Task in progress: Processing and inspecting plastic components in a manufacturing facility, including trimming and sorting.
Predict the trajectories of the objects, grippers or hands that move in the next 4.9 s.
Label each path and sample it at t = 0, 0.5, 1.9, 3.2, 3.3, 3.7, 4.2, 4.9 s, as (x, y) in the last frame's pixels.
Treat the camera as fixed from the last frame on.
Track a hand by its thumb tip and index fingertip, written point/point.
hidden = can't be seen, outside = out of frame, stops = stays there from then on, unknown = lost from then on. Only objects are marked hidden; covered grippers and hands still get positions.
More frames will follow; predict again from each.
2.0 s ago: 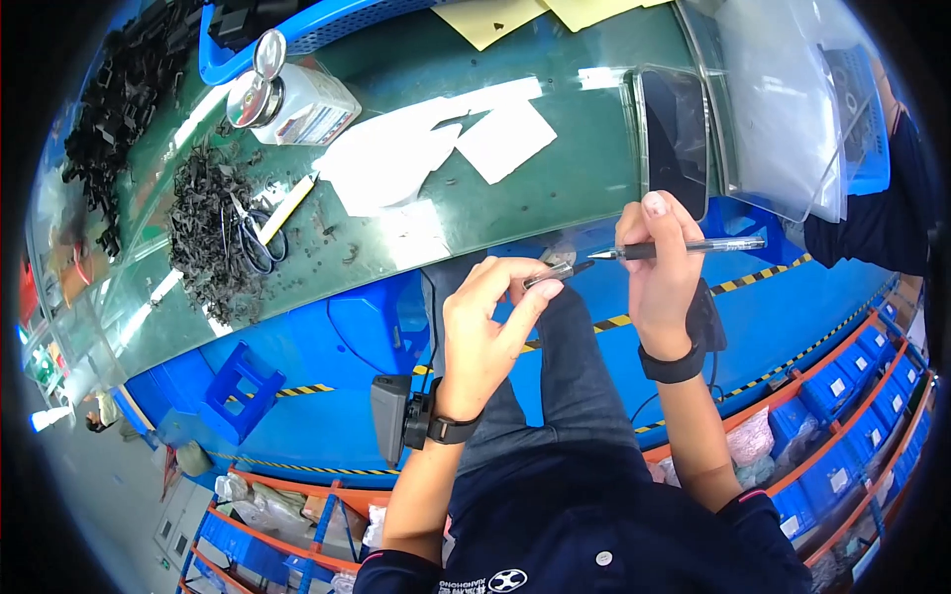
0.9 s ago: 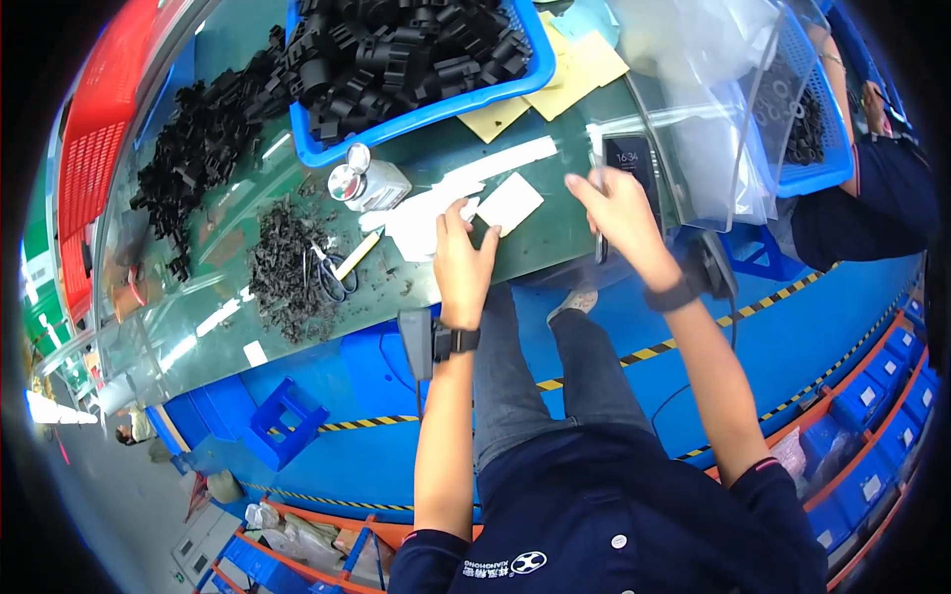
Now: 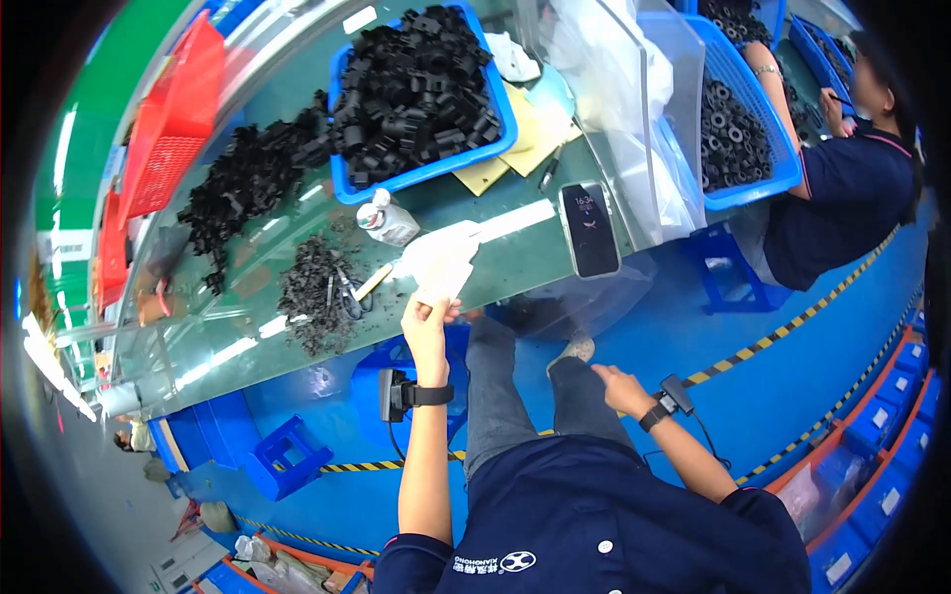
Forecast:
pale yellow paper note: (443, 282) (378, 133) (375, 60) (375, 60) (375, 60) (375, 60) (374, 83) (391, 91)
blue basket full of black parts: (418, 101) (418, 101) (411, 101) (413, 102) (412, 102) (414, 103) (420, 122) (407, 123)
clear dispenser bottle with metal lid: (388, 223) (388, 223) (388, 223) (331, 226) (335, 232) (332, 222) stops
left hand: (444, 294)/(444, 290) (374, 156)/(380, 150) (352, 109)/(366, 113) (358, 243)/(342, 228) (366, 253)/(346, 230) (381, 286)/(379, 277) (336, 142)/(343, 140) (362, 136)/(364, 132)
right hand: (610, 385)/(596, 364) (641, 414)/(642, 414) (468, 179)/(472, 180) (484, 163)/(483, 168) (482, 163)/(483, 168) (481, 166)/(481, 173) (493, 202)/(497, 204) (481, 211)/(488, 209)

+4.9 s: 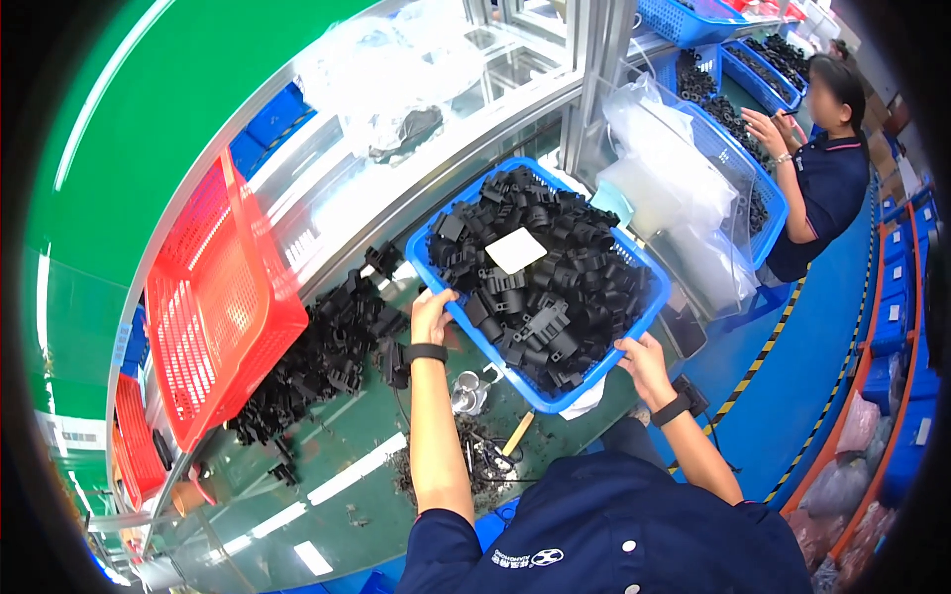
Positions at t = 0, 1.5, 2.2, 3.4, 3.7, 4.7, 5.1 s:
pale yellow paper note: (516, 251) (825, 457) (904, 379) (911, 218) (901, 186) (864, 105) (845, 87)
blue basket full of black parts: (536, 282) (799, 456) (870, 384) (891, 234) (883, 200) (854, 122) (838, 101)
left hand: (450, 294)/(449, 289) (755, 465)/(756, 462) (858, 360)/(858, 354) (883, 222)/(881, 219) (876, 190)/(875, 188) (844, 113)/(843, 112) (829, 94)/(828, 93)
right hand: (618, 344)/(622, 341) (793, 511)/(797, 504) (853, 460)/(856, 454) (901, 287)/(902, 284) (896, 246)/(896, 243) (872, 154)/(872, 153) (855, 127)/(855, 125)

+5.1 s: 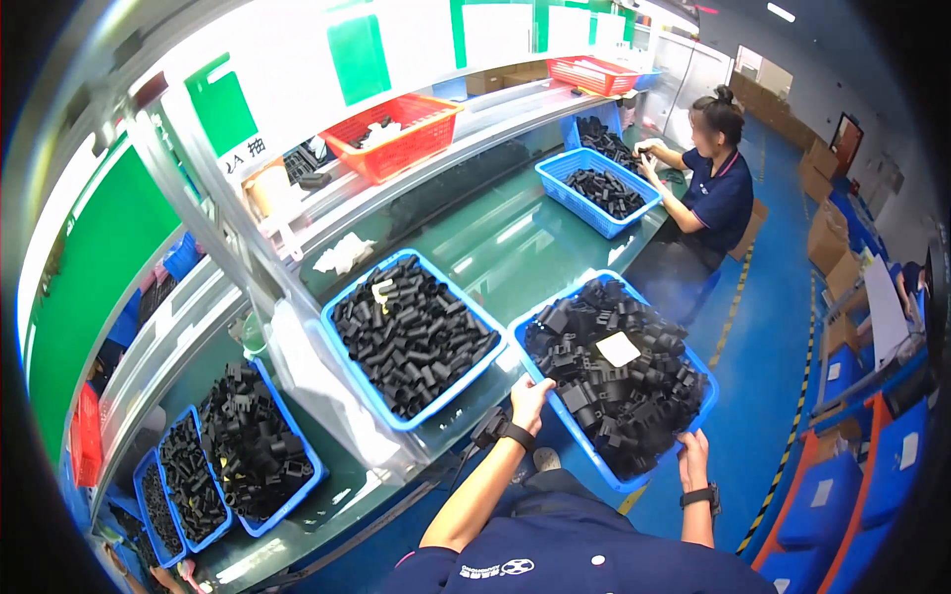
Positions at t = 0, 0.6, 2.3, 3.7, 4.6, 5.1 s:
pale yellow paper note: (617, 349) (562, 290) hidden hidden hidden hidden
blue basket full of black parts: (614, 377) (567, 306) hidden hidden hidden hidden
left hand: (551, 382)/(545, 382) (531, 340)/(514, 338) outside unknown
right hand: (679, 436)/(682, 428) (639, 341)/(640, 336) (422, 589)/(429, 580) unknown

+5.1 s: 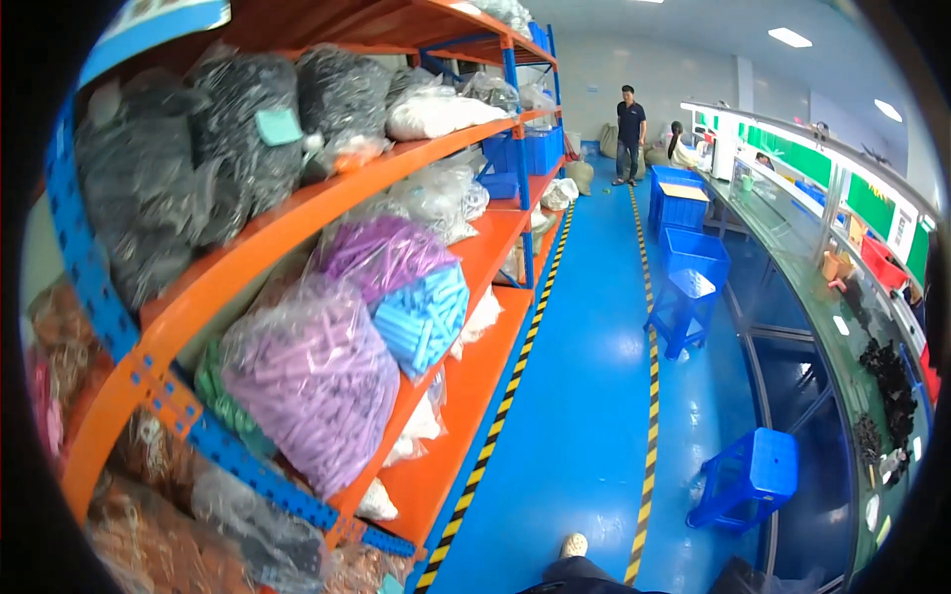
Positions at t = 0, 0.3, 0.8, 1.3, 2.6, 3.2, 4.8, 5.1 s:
empty blue mesh basket: (496, 184) (496, 184) (496, 184) (496, 184) (467, 186) (501, 172) (682, 242) (716, 255)
left hand: outside (481, 575)/(484, 570) (533, 393)/(538, 397) (564, 355)/(564, 358) (507, 205)/(500, 209) (499, 175)/(495, 174) (675, 244)/(680, 243) (707, 257)/(713, 256)
right hand: (659, 564)/(662, 560) (634, 461)/(636, 466) (651, 441)/(654, 443) (649, 378)/(650, 383) (651, 294)/(651, 298) (639, 287)/(639, 290) (530, 346)/(529, 349) (617, 346)/(613, 351)

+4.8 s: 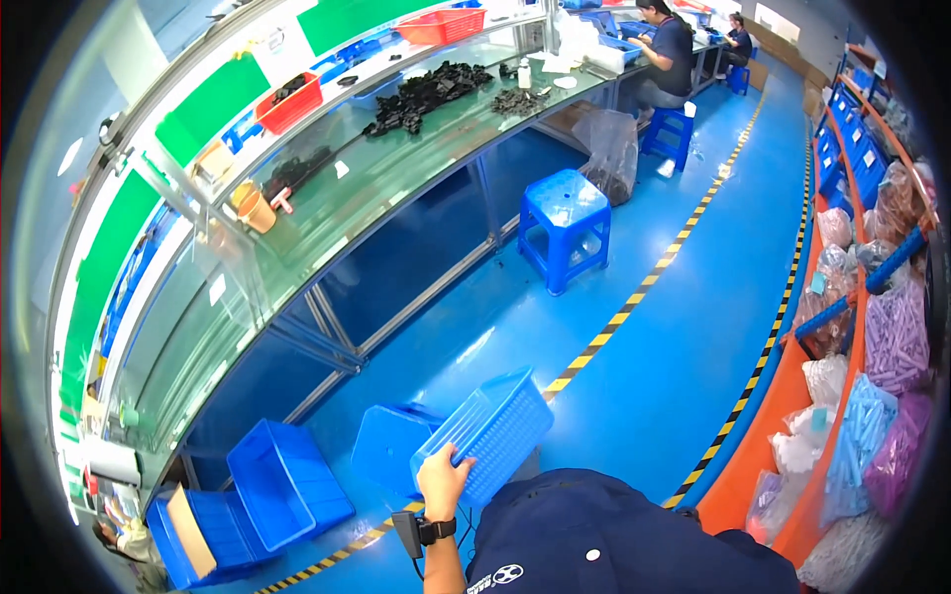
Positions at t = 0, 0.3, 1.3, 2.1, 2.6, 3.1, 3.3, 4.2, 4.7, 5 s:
empty blue mesh basket: (487, 435) (451, 352) (586, 155) (622, 101) (575, 58) (543, 61) stops
left hand: (474, 461)/(455, 455) (447, 381)/(430, 376) (580, 204)/(579, 196) (524, 148)/(504, 137) (521, 158)/(488, 157) stops
right hand: (665, 519)/(666, 517) (603, 444)/(607, 445) (617, 192)/(602, 212) (648, 140)/(647, 144) (606, 69)/(606, 75) (569, 66)/(569, 73) (568, 79)/(568, 83) (536, 117)/(542, 113) (544, 104)/(542, 104) (548, 111)/(553, 110)

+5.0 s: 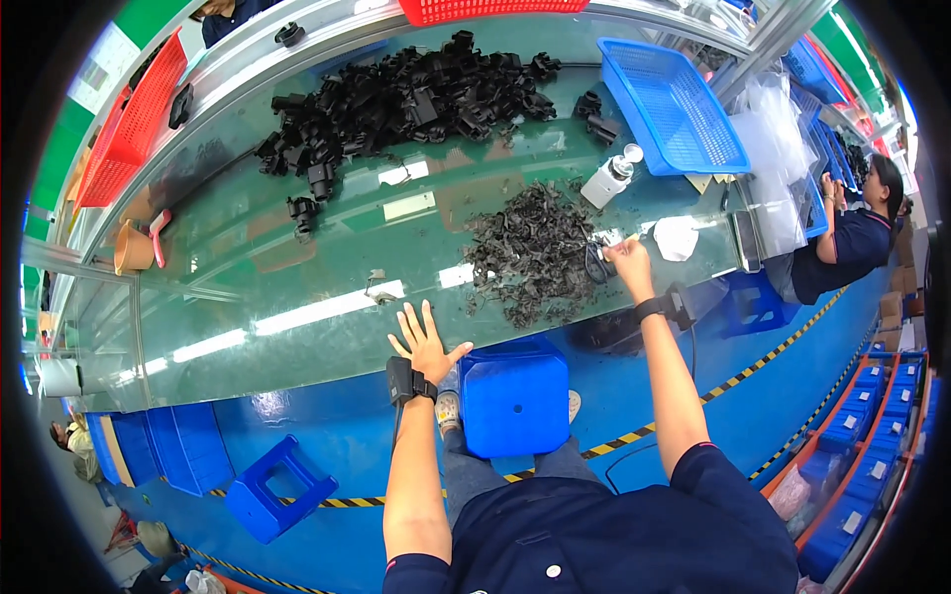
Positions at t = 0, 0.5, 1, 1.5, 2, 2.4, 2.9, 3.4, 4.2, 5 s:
dark-handled scissors: (597, 258) (612, 249) (650, 233) stops
yellow utility knife: (632, 242) (631, 244) (659, 236) (661, 251) stops
pile of black plastic trimmings: (530, 252) (530, 252) (530, 252) (525, 252) (506, 267) (507, 272) (532, 288) (532, 286) (535, 294) (578, 253)
right hand: (602, 252)/(614, 248) (618, 265)/(625, 266) (647, 247)/(658, 247) (552, 217)/(582, 200) (505, 257)/(504, 244) (483, 276)/(498, 255) (538, 284)/(542, 273) (507, 313)/(532, 282) (525, 302)/(543, 281) (588, 223)/(589, 227)

